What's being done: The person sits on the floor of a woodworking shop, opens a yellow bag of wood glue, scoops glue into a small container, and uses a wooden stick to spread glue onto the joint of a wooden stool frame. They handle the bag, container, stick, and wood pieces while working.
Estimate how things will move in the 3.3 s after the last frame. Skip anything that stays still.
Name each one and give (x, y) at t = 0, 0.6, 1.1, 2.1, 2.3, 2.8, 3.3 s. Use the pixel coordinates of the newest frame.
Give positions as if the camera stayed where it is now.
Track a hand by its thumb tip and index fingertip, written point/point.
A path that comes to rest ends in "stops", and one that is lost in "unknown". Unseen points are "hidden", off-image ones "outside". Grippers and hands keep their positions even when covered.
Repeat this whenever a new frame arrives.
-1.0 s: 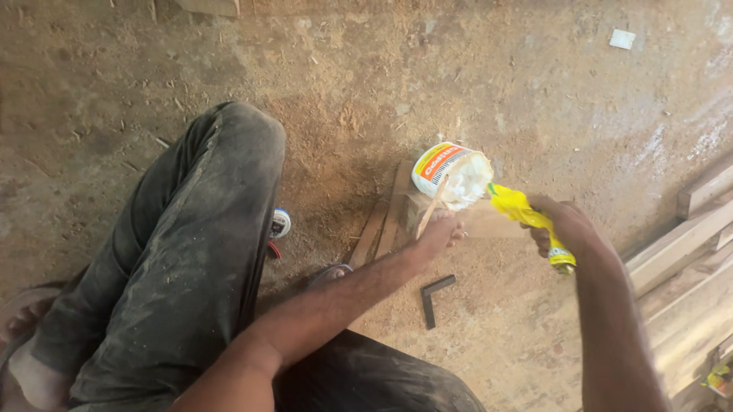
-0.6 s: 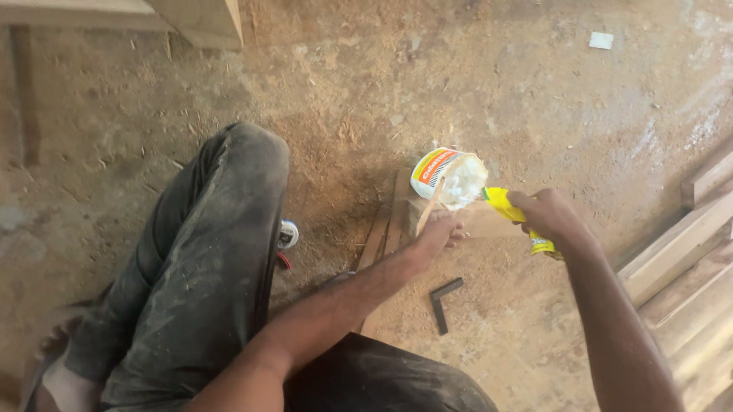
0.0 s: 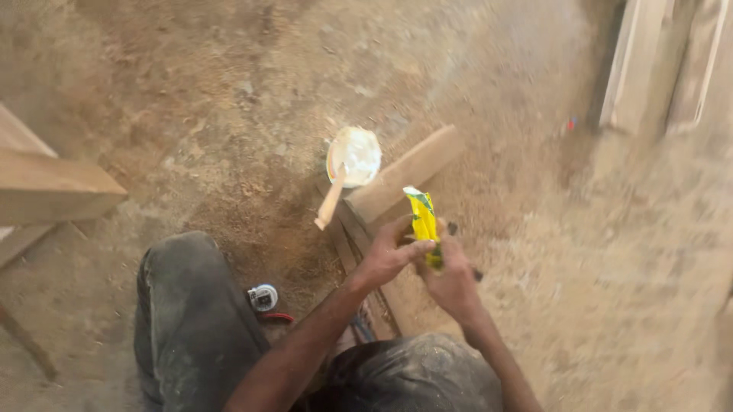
yellow glue bag: (425, 227) (395, 282) (415, 278) (469, 75) (431, 35) stops
wooden glue stick: (331, 199) (331, 199) (331, 199) (331, 199) (331, 199) (344, 177) (393, 150)
left hand: (427, 244)/(429, 219) (397, 282)/(406, 271) (402, 307)/(406, 282) (332, 252)/(332, 248) (293, 228)/(292, 220) (258, 219)/(254, 210) (275, 245)/(272, 234)
right hand: (424, 254)/(435, 233) (395, 288)/(403, 262) (422, 280)/(420, 269) (515, 117)/(512, 117) (409, 186)/(400, 196) (348, 157)/(339, 167) (433, 153)/(438, 155)

